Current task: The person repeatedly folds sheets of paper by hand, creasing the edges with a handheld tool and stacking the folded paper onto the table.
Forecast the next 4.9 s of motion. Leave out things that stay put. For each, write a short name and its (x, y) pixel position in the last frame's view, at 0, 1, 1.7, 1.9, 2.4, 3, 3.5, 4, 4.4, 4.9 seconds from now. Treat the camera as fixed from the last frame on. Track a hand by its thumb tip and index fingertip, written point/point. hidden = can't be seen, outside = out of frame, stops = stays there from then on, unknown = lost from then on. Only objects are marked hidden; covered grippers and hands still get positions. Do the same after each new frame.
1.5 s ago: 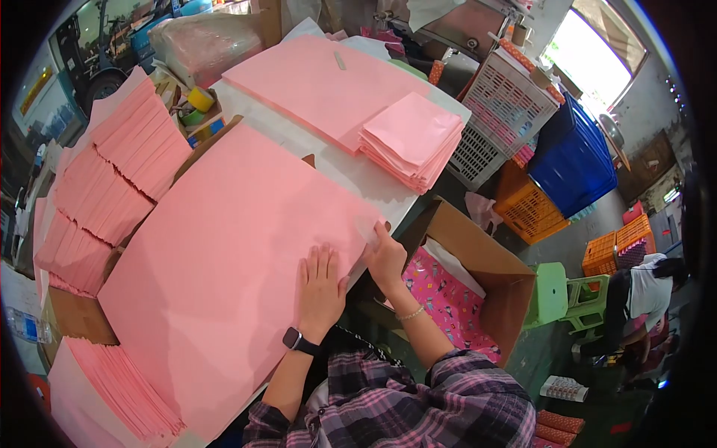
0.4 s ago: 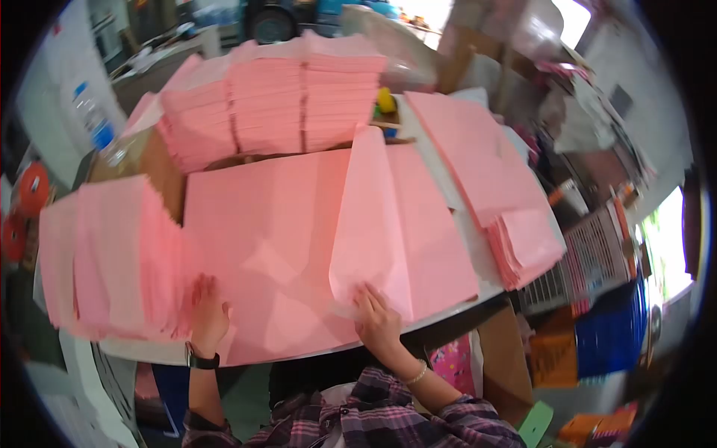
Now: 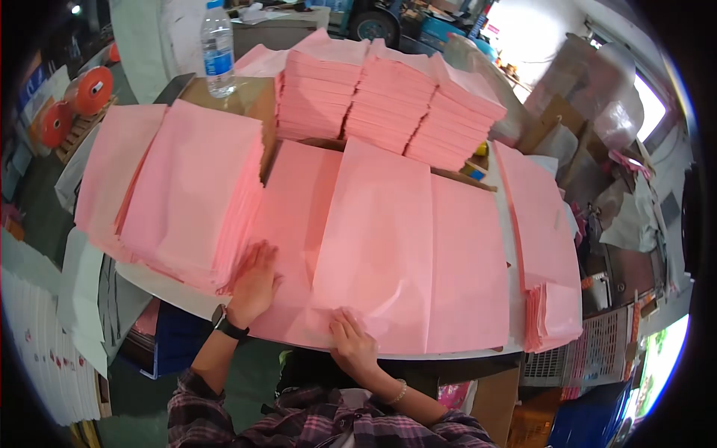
pink paper sheet: (353, 246) (328, 247) (327, 246) (328, 243) (338, 237) (367, 261) (388, 255) (362, 263) (353, 284) (377, 246)
small translucent creasing tool: (339, 318) (267, 314) (270, 326) (335, 251) (419, 169) (394, 362) (398, 352) (402, 343) (415, 368) (480, 225)
right hand: (338, 334)/(335, 323) (265, 328)/(263, 315) (271, 333)/(272, 318) (351, 266)/(348, 258) (418, 168)/(419, 170) (412, 363)/(410, 357) (393, 358)/(399, 330) (405, 347)/(397, 335) (431, 361)/(413, 357) (468, 232)/(461, 240)

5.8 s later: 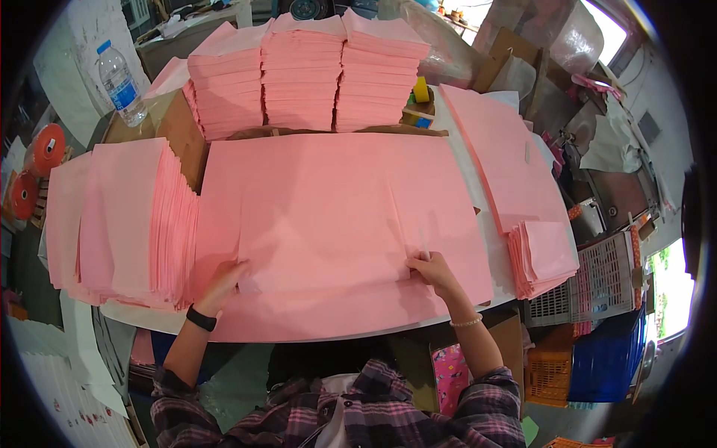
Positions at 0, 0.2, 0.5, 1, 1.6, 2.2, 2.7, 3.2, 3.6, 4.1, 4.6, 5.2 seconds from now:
pink paper sheet: (322, 235) (322, 236) (322, 234) (326, 232) (330, 229) (342, 232) (337, 235) (321, 235) (325, 273) (324, 288) (305, 257) (304, 261)
small translucent creasing tool: (425, 246) (424, 246) (425, 247) (424, 247) (427, 249) (434, 278) (413, 289) (389, 300) (369, 310) (401, 239) (381, 232) (380, 231)
left hand: (247, 262)/(251, 266) (248, 261)/(251, 268) (246, 257)/(247, 267) (286, 244)/(287, 233) (341, 272)/(339, 238) (344, 279)/(339, 237) (365, 251)/(331, 257) (355, 261)/(338, 233) (342, 303)/(343, 267) (292, 323)/(303, 312) (280, 300)/(279, 295) (280, 322)/(261, 294)
right hand: (406, 260)/(409, 265) (406, 260)/(408, 264) (406, 259)/(408, 263) (406, 259)/(407, 264) (418, 258)/(420, 261) (424, 283)/(426, 282) (231, 331)/(227, 325) (399, 291)/(398, 281) (383, 319)/(380, 312) (387, 263)/(376, 257) (365, 253)/(370, 251) (363, 250)/(370, 251)

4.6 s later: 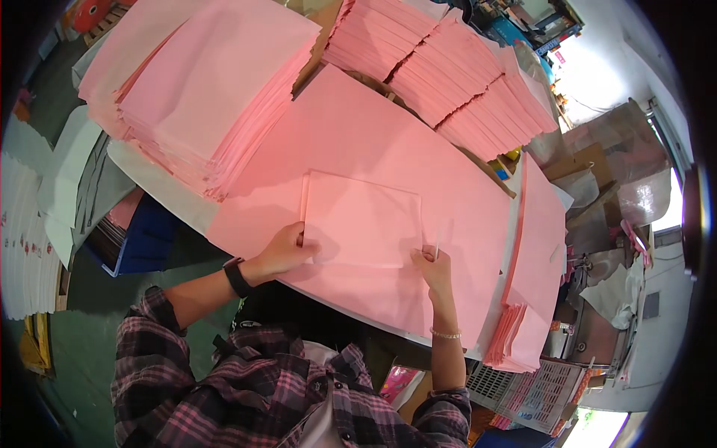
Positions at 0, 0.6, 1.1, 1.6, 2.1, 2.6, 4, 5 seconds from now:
pink paper sheet: (362, 222) (360, 225) (361, 224) (359, 225) (359, 225) (360, 226) (289, 174) (231, 70)
small translucent creasing tool: (436, 242) (433, 241) (435, 237) (438, 233) (433, 235) (321, 284) (388, 281) (400, 284)
left hand: (318, 246)/(316, 241) (307, 268)/(302, 230) (304, 262)/(300, 217) (302, 266)/(303, 208) (302, 264)/(313, 199) (299, 244)/(309, 202) (234, 166)/(230, 164) (195, 21)/(207, 1)
right hand: (412, 251)/(414, 251) (411, 247)/(413, 251) (409, 245)/(414, 249) (409, 245)/(414, 249) (422, 244)/(427, 248) (326, 288)/(322, 282) (366, 282)/(363, 274) (390, 287)/(385, 285)

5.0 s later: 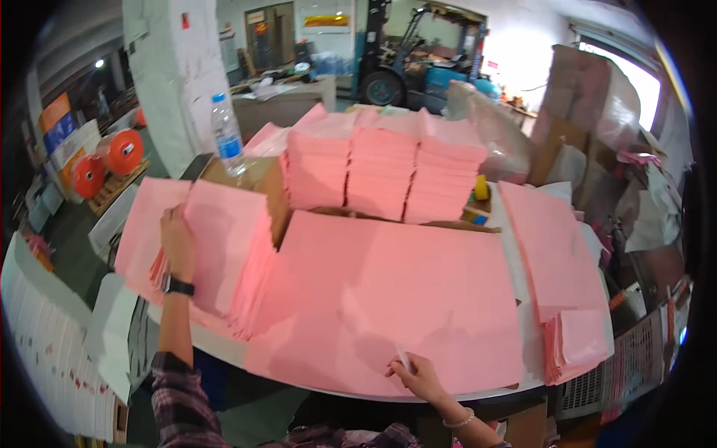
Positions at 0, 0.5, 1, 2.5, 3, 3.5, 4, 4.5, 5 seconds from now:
small translucent creasing tool: (403, 358) (472, 369) (522, 403) (507, 379) (503, 379) (512, 377) (519, 367) (507, 374) (491, 403)
left hand: (183, 220)/(184, 203) (190, 239)/(186, 217) (467, 399)/(480, 376) (479, 393)/(492, 367) (486, 385)/(491, 364) (489, 370)/(489, 355) (489, 378)/(491, 360) (482, 369)/(485, 359) (483, 370)/(486, 360)
right hand: (394, 363)/(392, 364) (465, 370)/(467, 366) (520, 401)/(523, 397) (504, 387)/(521, 376) (499, 376)/(516, 369) (507, 372)/(510, 374) (508, 360)/(505, 364) (506, 379)/(519, 372) (521, 376)/(516, 372)

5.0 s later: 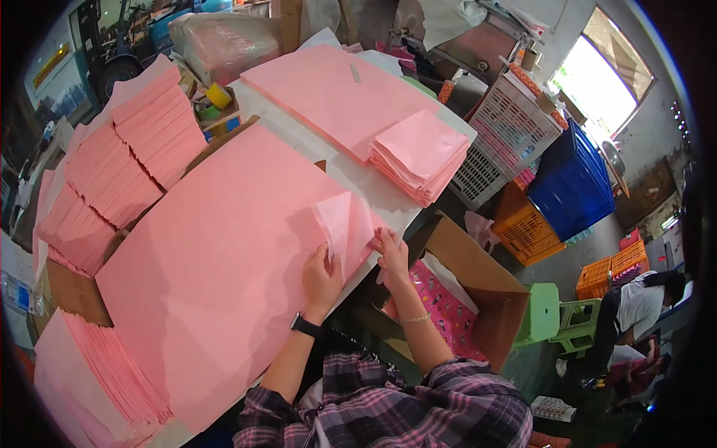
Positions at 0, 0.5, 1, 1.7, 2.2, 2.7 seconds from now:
pink paper sheet: (232, 269) (232, 269) (234, 268) (197, 288) (183, 300) (176, 323)
small translucent creasing tool: (381, 272) (378, 271) (388, 276) (299, 264) (234, 346) (198, 392)
left hand: (336, 256)/(330, 245) (340, 258)/(335, 243) (357, 268)/(354, 248) (236, 302)/(229, 277) (180, 380)/(163, 367) (163, 386)/(149, 370)
right hand: (383, 228)/(377, 226) (384, 226)/(373, 221) (390, 228)/(377, 233) (307, 264)/(308, 252) (238, 348)/(230, 341) (212, 397)/(203, 394)

